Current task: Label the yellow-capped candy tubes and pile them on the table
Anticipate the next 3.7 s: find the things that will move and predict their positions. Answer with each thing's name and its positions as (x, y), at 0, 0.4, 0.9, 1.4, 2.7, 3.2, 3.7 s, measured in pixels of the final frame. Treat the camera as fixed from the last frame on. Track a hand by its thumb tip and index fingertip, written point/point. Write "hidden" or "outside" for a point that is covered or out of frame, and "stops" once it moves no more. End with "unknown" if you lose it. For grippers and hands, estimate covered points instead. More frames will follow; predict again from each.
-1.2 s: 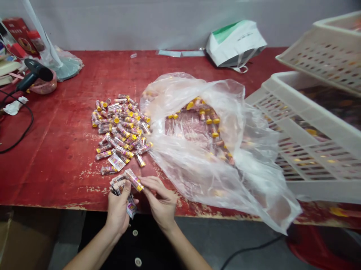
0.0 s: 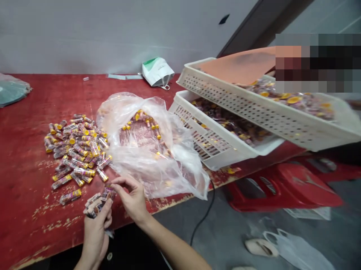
bunch of printed label sleeves: (98, 204) (92, 199) (82, 205) (83, 211) (58, 213) (65, 206) (53, 206)
yellow-capped candy tube: hidden (159, 135) (127, 188) (103, 201) (76, 168) hidden hidden
left hand: (111, 199)/(105, 199) (102, 192)/(99, 191) (88, 195)/(89, 200) (97, 202)/(97, 205) (59, 198)/(59, 194) (67, 192)/(69, 189) (54, 190)/(54, 190)
right hand: (112, 185)/(111, 186) (156, 143)/(152, 143) (123, 196)/(118, 187) (114, 211)/(106, 192) (85, 173)/(81, 168) (79, 173)/(88, 153) (100, 162)/(101, 149)

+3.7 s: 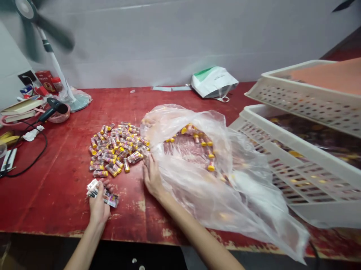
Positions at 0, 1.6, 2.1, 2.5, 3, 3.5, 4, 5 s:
bunch of printed label sleeves: (103, 194) (129, 197) (129, 193) (130, 195) (132, 196) (130, 197) (128, 195) (142, 201)
yellow-capped candy tube: hidden hidden (154, 146) (154, 146) (154, 160) (146, 157) (137, 159) (137, 159)
left hand: (105, 181)/(104, 181) (138, 192)/(133, 191) (138, 192)/(131, 187) (139, 192)/(133, 189) (138, 192)/(135, 190) (136, 193)/(135, 191) (137, 192)/(133, 189) (150, 195)/(143, 195)
right hand: (145, 167)/(147, 155) (167, 133)/(168, 130) (199, 124)/(194, 124) unknown

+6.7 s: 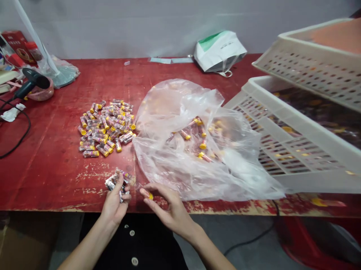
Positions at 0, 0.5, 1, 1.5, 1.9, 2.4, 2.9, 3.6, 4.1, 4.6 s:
yellow-capped candy tube: (147, 194) (144, 189) (141, 193) (147, 195) (143, 201) (143, 202) (146, 200) (152, 196) (146, 200) (144, 197)
left hand: (124, 174)/(123, 177) (129, 179)/(126, 179) (129, 183)/(126, 185) (124, 179)/(122, 180) (125, 180)/(124, 182) (128, 184)/(127, 188) (123, 181)/(125, 184) (128, 185)/(124, 186) (119, 179)/(120, 180) (124, 183)/(121, 184)
right hand: (147, 199)/(143, 187) (152, 197)/(146, 184) (145, 202)/(140, 189) (149, 203)/(146, 190) (146, 208)/(143, 194) (146, 209)/(143, 195) (150, 204)/(146, 194) (154, 201)/(152, 191) (150, 205)/(147, 195) (149, 204)/(146, 192)

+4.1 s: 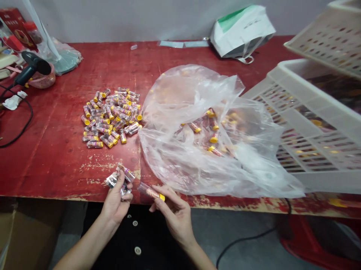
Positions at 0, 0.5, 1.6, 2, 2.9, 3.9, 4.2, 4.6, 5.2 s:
bunch of printed label sleeves: (118, 180) (119, 179) (120, 184) (119, 184) (115, 171) (120, 178) (113, 175) (118, 177) (120, 177)
yellow-capped candy tube: (152, 193) (150, 189) (137, 184) (134, 178) (138, 131) stops
yellow-capped candy tube: hidden hidden hidden hidden hidden (145, 176) (150, 169) (149, 180) (148, 181)
left hand: (123, 170)/(125, 171) (129, 174)/(125, 175) (134, 179)/(130, 180) (136, 182)/(130, 183) (122, 168)/(121, 162) (131, 168)/(127, 167) (120, 163)/(117, 168) (122, 164)/(121, 170) (127, 165)/(126, 171)
right hand: (156, 198)/(153, 187) (155, 196)/(152, 184) (150, 199)/(142, 181) (146, 189)/(140, 179) (195, 115)/(197, 112) (135, 173)/(136, 174) (148, 175)/(143, 164) (152, 185)/(151, 177) (158, 190)/(153, 181)

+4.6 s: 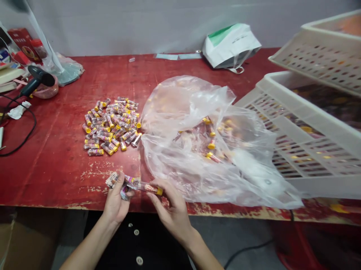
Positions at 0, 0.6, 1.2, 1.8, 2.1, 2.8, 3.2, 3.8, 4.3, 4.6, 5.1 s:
bunch of printed label sleeves: (118, 184) (121, 185) (121, 185) (124, 184) (121, 182) (122, 178) (121, 177) (122, 182) (122, 179) (125, 185) (117, 175)
yellow-capped candy tube: (149, 187) (149, 189) (154, 195) (139, 187) (134, 182) (132, 155) stops
yellow-capped candy tube: hidden hidden hidden hidden hidden (204, 124) (151, 176) (157, 184) (145, 195) (141, 178) (153, 141)
left hand: (123, 172)/(122, 178) (128, 173)/(127, 179) (131, 174)/(128, 180) (139, 184)/(133, 175) (136, 179)/(129, 170) (125, 168)/(124, 169) (131, 171)/(125, 170) (129, 173)/(127, 175) (134, 176)/(132, 172) (135, 178)/(134, 178) (122, 167)/(124, 165)
right hand: (152, 193)/(151, 185) (158, 198)/(153, 189) (163, 202)/(155, 194) (149, 197)/(142, 187) (146, 190)/(139, 181) (196, 125)/(194, 123) (133, 176)/(135, 171) (153, 186)/(158, 175) (150, 201)/(142, 189) (148, 186)/(143, 179) (166, 146)/(166, 136)

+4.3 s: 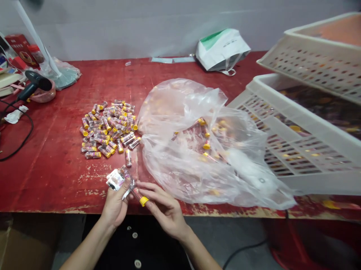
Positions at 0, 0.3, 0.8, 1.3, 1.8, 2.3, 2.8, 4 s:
yellow-capped candy tube: (139, 197) (135, 181) (141, 153) stops
yellow-capped candy tube: hidden hidden hidden (201, 121) (146, 182) (139, 184) (135, 183) (136, 142)
left hand: (131, 178)/(129, 175) (132, 180)/(131, 180) (120, 169)/(121, 167) (126, 169)/(122, 169) (124, 172)/(121, 175) (123, 172)/(124, 175) (134, 180)/(131, 176) (131, 169)/(126, 170)
right hand: (148, 202)/(139, 191) (145, 188)/(140, 181) (163, 148)/(162, 138) (187, 124)/(186, 121) (130, 175)/(132, 183) (144, 192)/(138, 179) (143, 197)/(138, 179) (184, 133)/(182, 134)

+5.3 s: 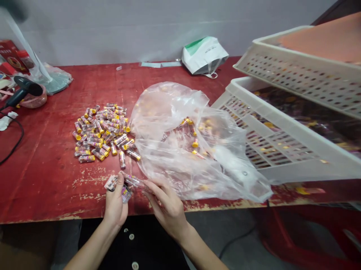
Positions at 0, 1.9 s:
yellow-capped candy tube: (139, 184) (142, 145)

